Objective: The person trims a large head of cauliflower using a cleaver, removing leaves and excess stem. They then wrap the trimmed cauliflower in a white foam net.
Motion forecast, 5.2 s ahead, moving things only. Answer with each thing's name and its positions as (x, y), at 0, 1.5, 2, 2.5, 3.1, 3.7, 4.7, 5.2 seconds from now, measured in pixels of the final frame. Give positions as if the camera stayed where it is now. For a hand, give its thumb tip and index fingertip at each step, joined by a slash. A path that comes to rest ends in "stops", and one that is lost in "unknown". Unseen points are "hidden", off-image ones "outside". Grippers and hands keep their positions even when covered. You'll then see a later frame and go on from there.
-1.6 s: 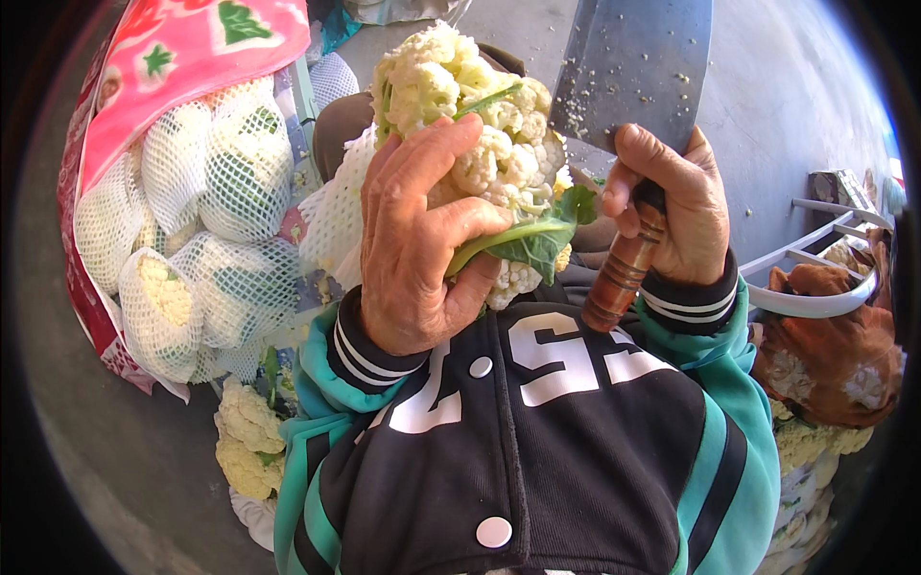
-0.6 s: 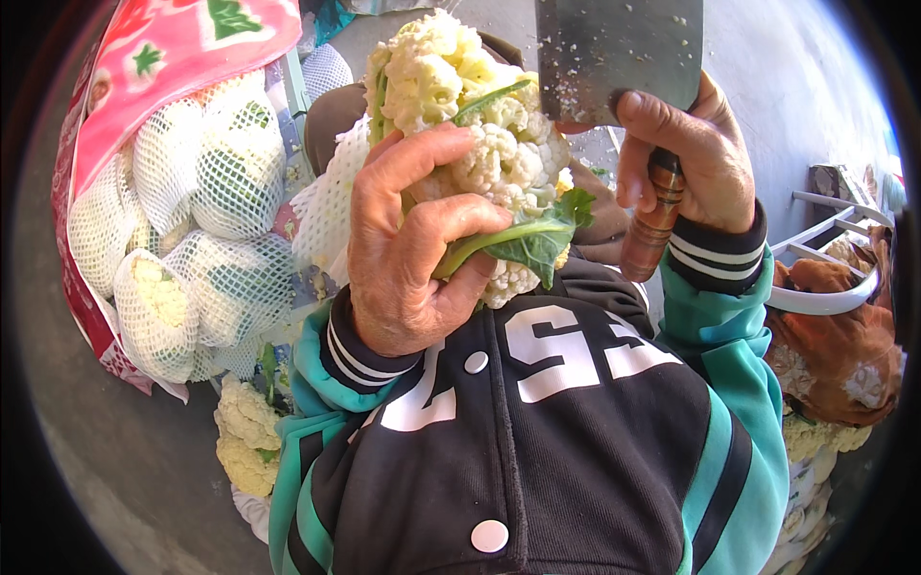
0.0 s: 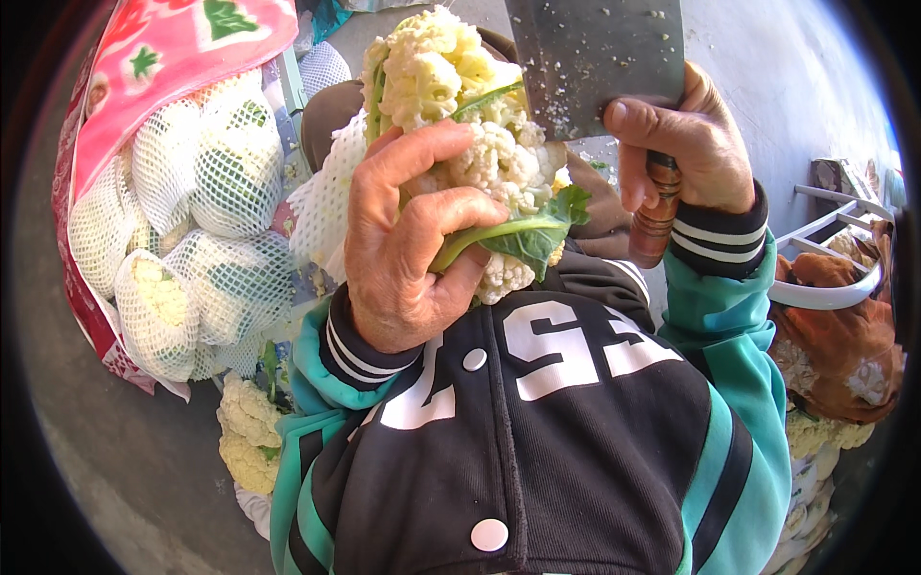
large cauliflower head: (460, 141) (457, 168) (482, 153) (461, 148) (490, 131) (510, 129) (535, 124) (392, 177)
cleaver with wooden handle: (604, 79) (677, 63) (657, 75) (665, 52) (690, 37) outside (730, 7) outside
green cauliflower leaf: (525, 234) (470, 192) (457, 59) hidden hidden hidden hidden hidden
white foam net with paper lining: (322, 206) (322, 206) (322, 206) (322, 206) (322, 206) (322, 206) (302, 235) (335, 338)
left hand: (478, 234)/(493, 209) (468, 237)/(424, 186) (491, 77)/(465, 9) (358, 80)/(362, 45) (393, 170)/(383, 142) (378, 153)/(377, 133) (457, 182)/(441, 134) (312, 242)/(303, 205)
right hand: (609, 110)/(600, 113) (666, 83)/(651, 86) (635, 107)/(631, 115) (637, 106)/(647, 106) (665, 99)/(674, 98) (685, 72)/(657, 66) (727, 93)/(687, 68) (558, 78)/(539, 73)

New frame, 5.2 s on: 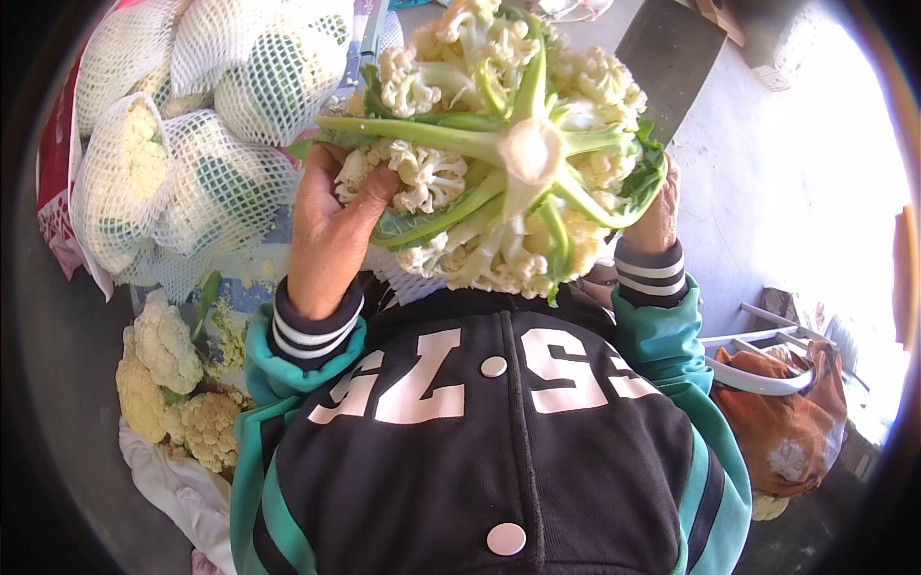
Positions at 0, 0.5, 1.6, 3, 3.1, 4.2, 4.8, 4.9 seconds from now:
large cauliflower head: (497, 151) (500, 156) (529, 84) (495, 109) (495, 109) (518, 111) (528, 109) (529, 110)
cleaver with wooden handle: (669, 72) (659, 91) (438, 128) (388, 195) (387, 194) (374, 118) (373, 90) (373, 82)
white foam net with paper lining: (403, 273) (419, 268) hidden hidden hidden (374, 221) stops
left hand: (392, 168)/(374, 133) (409, 169)/(395, 144) (522, 249)/(517, 188) (521, 230)/(520, 178) (520, 230)/(520, 178) (511, 251)/(516, 196) (515, 243)/(520, 200) (516, 240)/(521, 196)
right hand: (634, 145)/(617, 133) (652, 137)/(630, 144) (600, 158)/(584, 112) (521, 188)/(495, 133) (518, 188)/(493, 132) (473, 181)/(481, 114) (467, 167)/(488, 118) (471, 164)/(487, 119)

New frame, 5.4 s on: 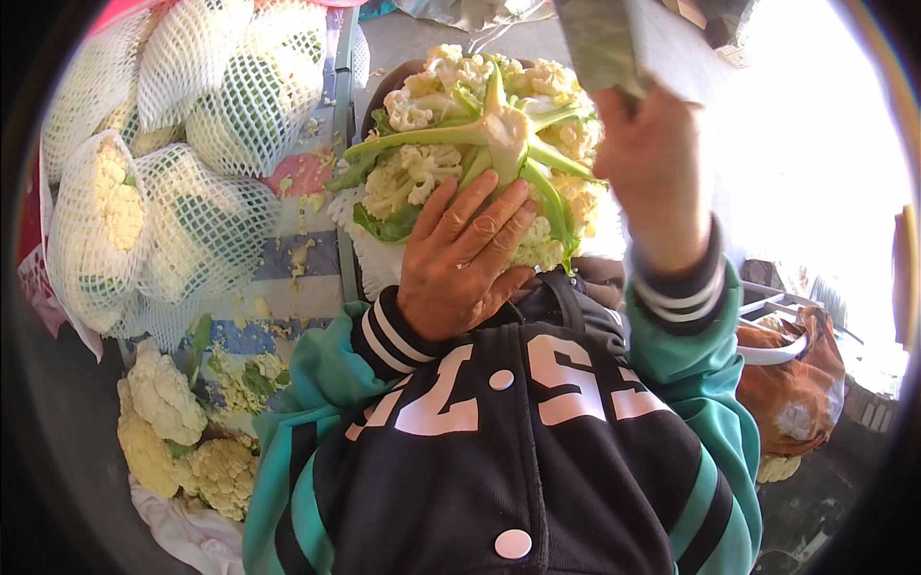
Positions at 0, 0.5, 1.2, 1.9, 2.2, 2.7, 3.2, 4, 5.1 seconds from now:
large cauliflower head: (486, 151) (471, 164) (471, 164) (471, 164) (472, 161) (477, 148) (485, 149) (481, 154) (474, 154)
cleaver with wooden handle: (626, 43) (491, 110) (658, 97) (631, 181) (624, 184) (628, 201) (623, 205) (603, 209) (597, 194)
left hand: (523, 265)/(526, 210) (392, 223)/(395, 162) (208, 263)/(195, 246) (478, 296)/(449, 232) (479, 273)/(475, 223) (476, 247)/(475, 203) (478, 250)/(476, 205) (481, 253)/(472, 208) (491, 240)/(474, 206)
right hand: (599, 94)/(594, 89) (503, 169)/(483, 195) (656, 108)/(648, 121) (620, 241)/(613, 249) (608, 262)/(601, 264) (617, 284)/(609, 285) (624, 290)/(611, 291) (607, 280)/(594, 285) (591, 259)/(579, 253)

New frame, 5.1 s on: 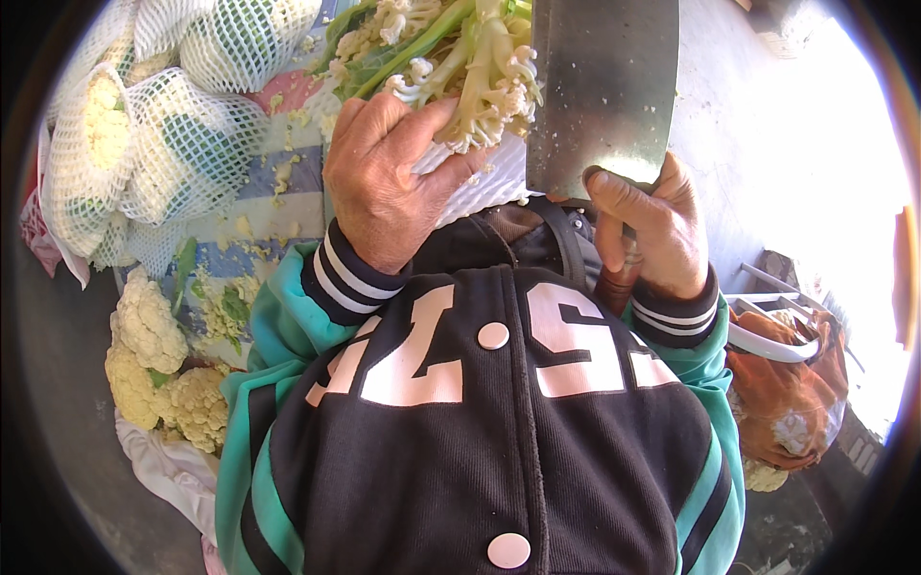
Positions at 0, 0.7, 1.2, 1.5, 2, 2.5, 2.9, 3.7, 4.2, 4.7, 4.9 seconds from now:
large cauliflower head: (463, 55) (454, 57) (443, 58) (430, 48) (464, 73) (464, 73) (464, 73) (442, 70) (416, 80) (403, 82) (399, 87)
cleaver with wooden handle: (604, 103) (591, 105) (584, 101) (582, 101) (623, 141) (672, 107) (629, 97) (597, 110) (550, 115) (539, 105) (534, 106)
left hand: (477, 149)/(455, 105) (459, 161)/(450, 113) (479, 158)/(447, 105) (496, 149)/(508, 108) (454, 214)/(463, 213) (354, 175)/(352, 171) (394, 167)/(373, 155) (496, 154)/(484, 137) (495, 173)/(483, 162) (483, 176)/(468, 170) (483, 180)/(467, 178)
right hand: (593, 179)/(579, 172) (596, 185)/(579, 179) (590, 171)/(578, 167) (587, 185)/(575, 184) (621, 254)/(620, 257) (656, 203)/(648, 203) (623, 203)/(616, 212) (593, 220)/(587, 221) (574, 218)/(562, 222) (553, 210)/(546, 209) (552, 211)/(544, 214)

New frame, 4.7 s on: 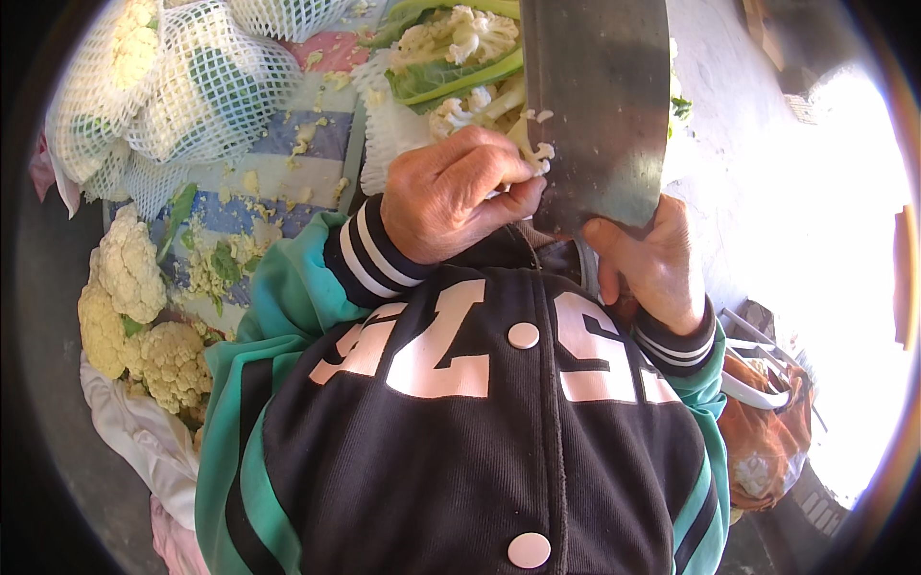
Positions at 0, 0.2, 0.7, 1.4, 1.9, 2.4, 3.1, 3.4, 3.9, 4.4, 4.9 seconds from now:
large cauliflower head: (472, 69) (468, 72) (464, 68) (464, 68) (464, 68) (487, 73) (470, 82) (472, 84) (605, 52) (599, 54) (539, 62)
cleaver with wooden handle: (597, 126) (591, 125) (575, 113) (724, 92) (581, 53) (538, 50) (503, 33) (490, 34) (456, 29) (447, 50) (729, 48)
left hand: (529, 182)/(523, 173) (528, 185)/(519, 181) (526, 193)/(512, 190) (291, 130)/(283, 122) (444, 51)/(427, 40) (459, 75)/(454, 68) (449, 81)/(432, 73) (449, 88)/(436, 82) (442, 61)/(426, 48) (400, 51)/(387, 35) (236, 123)/(227, 116)
right hand: (588, 228)/(581, 226) (589, 229)/(580, 230) (591, 234)/(577, 235) (711, 171)/(702, 166) (629, 175)/(618, 134) (609, 175)/(588, 126) (579, 166)/(561, 115) (569, 164)/(555, 107) (539, 149)/(529, 101) (535, 172)/(528, 116) (710, 114)/(708, 96)

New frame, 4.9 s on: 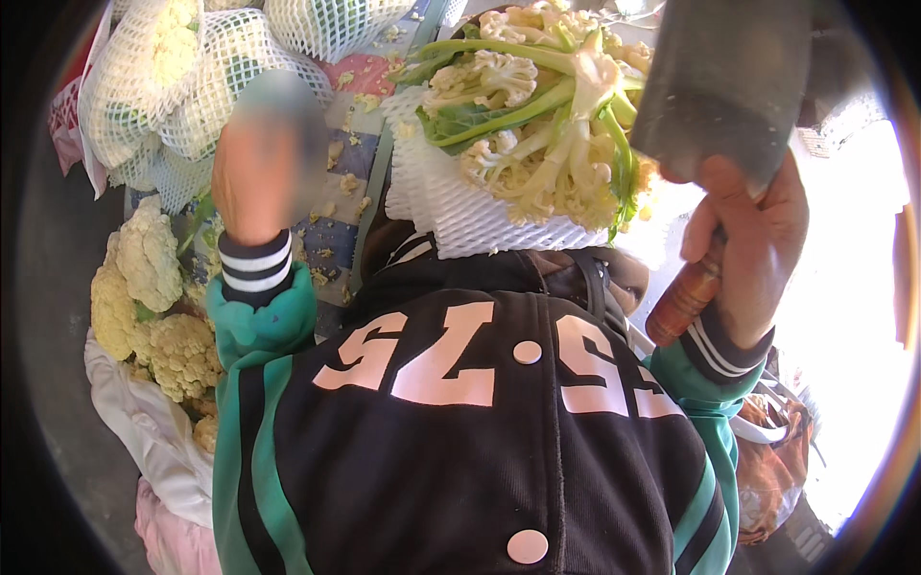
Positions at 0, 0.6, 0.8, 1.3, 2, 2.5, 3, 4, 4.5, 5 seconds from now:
large cauliflower head: (544, 118) (544, 118) (544, 118) (544, 118) (544, 118) (574, 104) (581, 107) (652, 63) (645, 43) (648, 58)
cleaver with wooden handle: (719, 98) (773, 85) (578, 18) (216, 193) (241, 245) (234, 239) hidden hidden hidden hidden
left hand: (282, 125)/(273, 118) (553, 250)/(538, 183) (517, 258)/(510, 210) (286, 256)/(287, 261) (299, 261)/(301, 262) (342, 174)/(343, 171) outside (454, 47)/(448, 59) (449, 51)/(440, 59) (539, 18)/(534, 9)
right hand: (712, 150)/(712, 134) (665, 110)/(657, 96) (484, 148)/(509, 94) (507, 183)/(499, 138) (520, 187)/(517, 166) (642, 145)/(653, 111) (616, 147)/(635, 120) (702, 111)/(707, 81) (718, 74)/(712, 74) (715, 113)/(710, 83)

